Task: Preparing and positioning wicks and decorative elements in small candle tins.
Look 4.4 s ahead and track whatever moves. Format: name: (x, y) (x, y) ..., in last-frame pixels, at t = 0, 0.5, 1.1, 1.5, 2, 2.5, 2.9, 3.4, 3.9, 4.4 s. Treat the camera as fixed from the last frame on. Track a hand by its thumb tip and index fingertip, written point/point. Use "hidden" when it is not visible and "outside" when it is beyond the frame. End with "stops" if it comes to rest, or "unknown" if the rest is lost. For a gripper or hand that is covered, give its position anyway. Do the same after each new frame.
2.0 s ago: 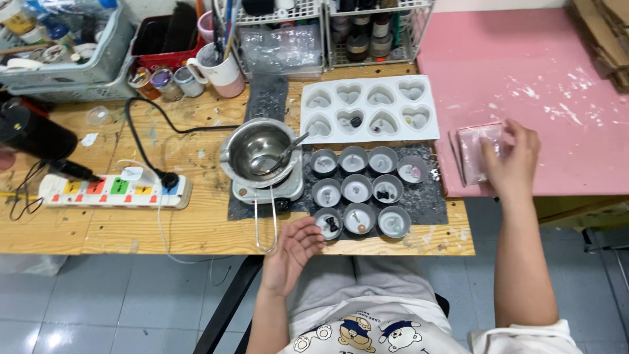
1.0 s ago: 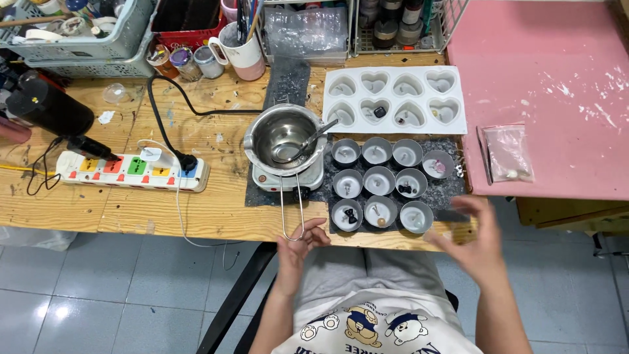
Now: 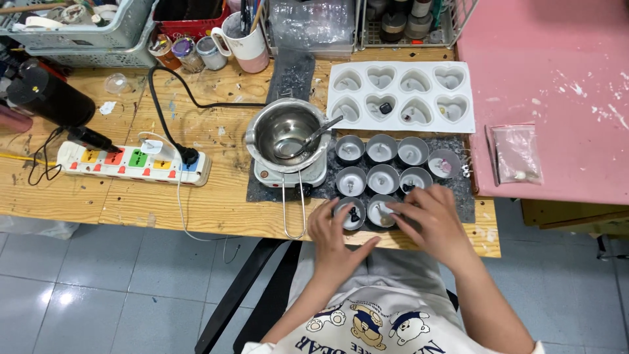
left hand: (375, 236)/(345, 202) (389, 228)/(373, 202) (390, 231)/(365, 198) (373, 224)/(364, 197) (372, 223)/(363, 197) (373, 223)/(365, 197) (373, 223)/(362, 196) (370, 221)/(346, 193) (369, 222)/(346, 194) (372, 228)/(343, 196)
right hand: (395, 220)/(389, 204) (390, 217)/(391, 211) (400, 204)/(397, 194) (364, 193)/(361, 184) (363, 182)/(364, 180) (363, 184)/(360, 180) (397, 185)/(396, 173) (363, 193)/(362, 183) (359, 181)/(362, 179) (362, 212)/(360, 204)

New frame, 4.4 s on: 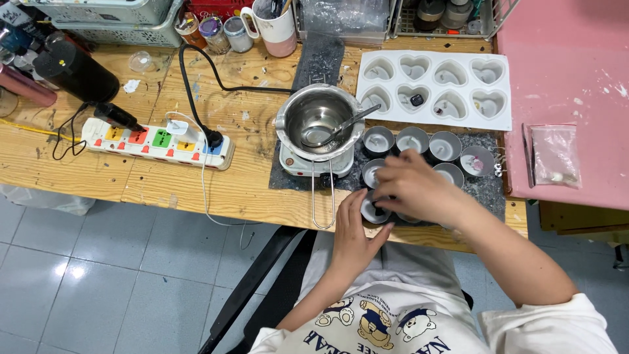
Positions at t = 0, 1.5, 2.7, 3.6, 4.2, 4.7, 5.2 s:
metal tweezers: (529, 155) (529, 155) (529, 155) (529, 155) (529, 155) (529, 155) (531, 142)
left hand: (390, 225)/(363, 191) (385, 222)/(364, 188) (385, 223)/(365, 190) (384, 220)/(366, 190) (385, 221)/(365, 189) (390, 225)/(378, 195) (446, 167)/(423, 130)
right hand: (382, 209)/(380, 200) (384, 171)/(384, 167) (401, 134)/(396, 128) (441, 154)/(442, 145) (411, 118)/(411, 111) (515, 109)/(519, 100) (521, 159)/(533, 161)

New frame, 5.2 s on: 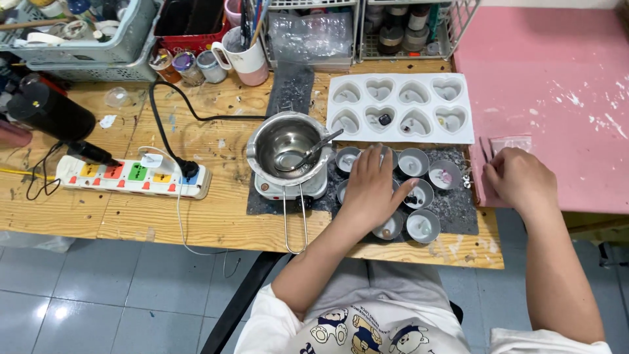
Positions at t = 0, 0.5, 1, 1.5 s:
metal tweezers: (487, 153) (512, 122) (381, 91) (358, 94)
left hand: (412, 182)/(388, 148) (400, 160)/(369, 141) stops
right hand: (485, 168)/(496, 170) (524, 117)/(505, 110) (381, 96)/(378, 93) (354, 104)/(363, 99)

